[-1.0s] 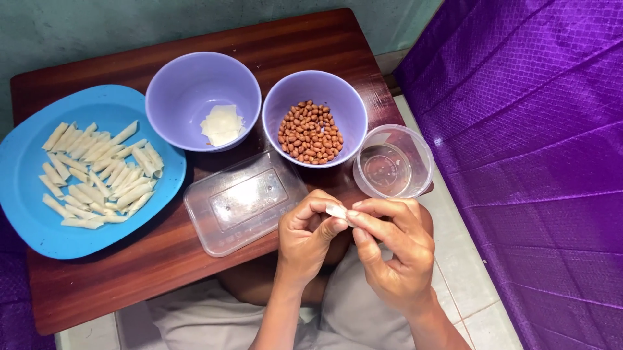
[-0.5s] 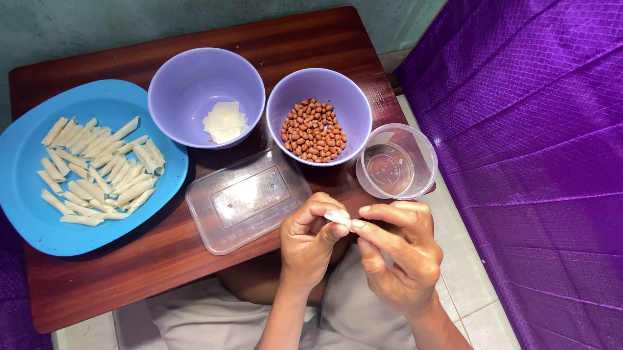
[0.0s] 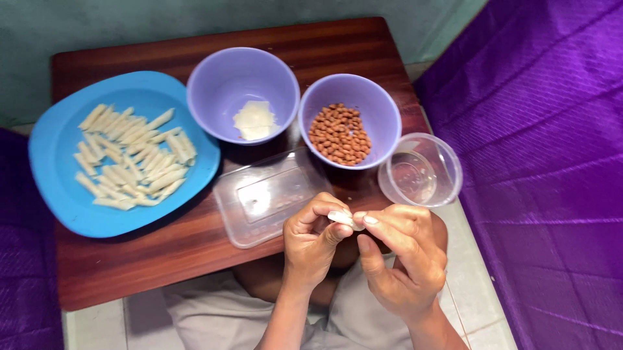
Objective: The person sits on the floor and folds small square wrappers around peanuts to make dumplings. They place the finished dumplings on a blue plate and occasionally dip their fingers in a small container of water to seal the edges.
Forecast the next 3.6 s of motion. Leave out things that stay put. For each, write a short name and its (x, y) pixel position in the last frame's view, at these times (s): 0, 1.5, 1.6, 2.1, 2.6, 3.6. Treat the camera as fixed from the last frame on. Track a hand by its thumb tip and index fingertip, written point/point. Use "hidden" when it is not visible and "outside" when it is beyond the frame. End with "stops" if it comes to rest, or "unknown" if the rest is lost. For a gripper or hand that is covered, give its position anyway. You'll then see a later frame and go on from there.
thin square white wrapper: hidden hidden hidden hidden (257, 124) (280, 143)
left hand: (351, 229)/(345, 223) (72, 214)/(78, 201) (74, 214)/(78, 202) (198, 140)/(197, 120) (236, 115)/(240, 113) (266, 149)/(279, 142)
right hand: (357, 234)/(363, 222) (127, 190)/(103, 179) (147, 194)/(133, 188) (289, 171)/(280, 158) (260, 170)/(255, 131) (292, 181)/(318, 141)

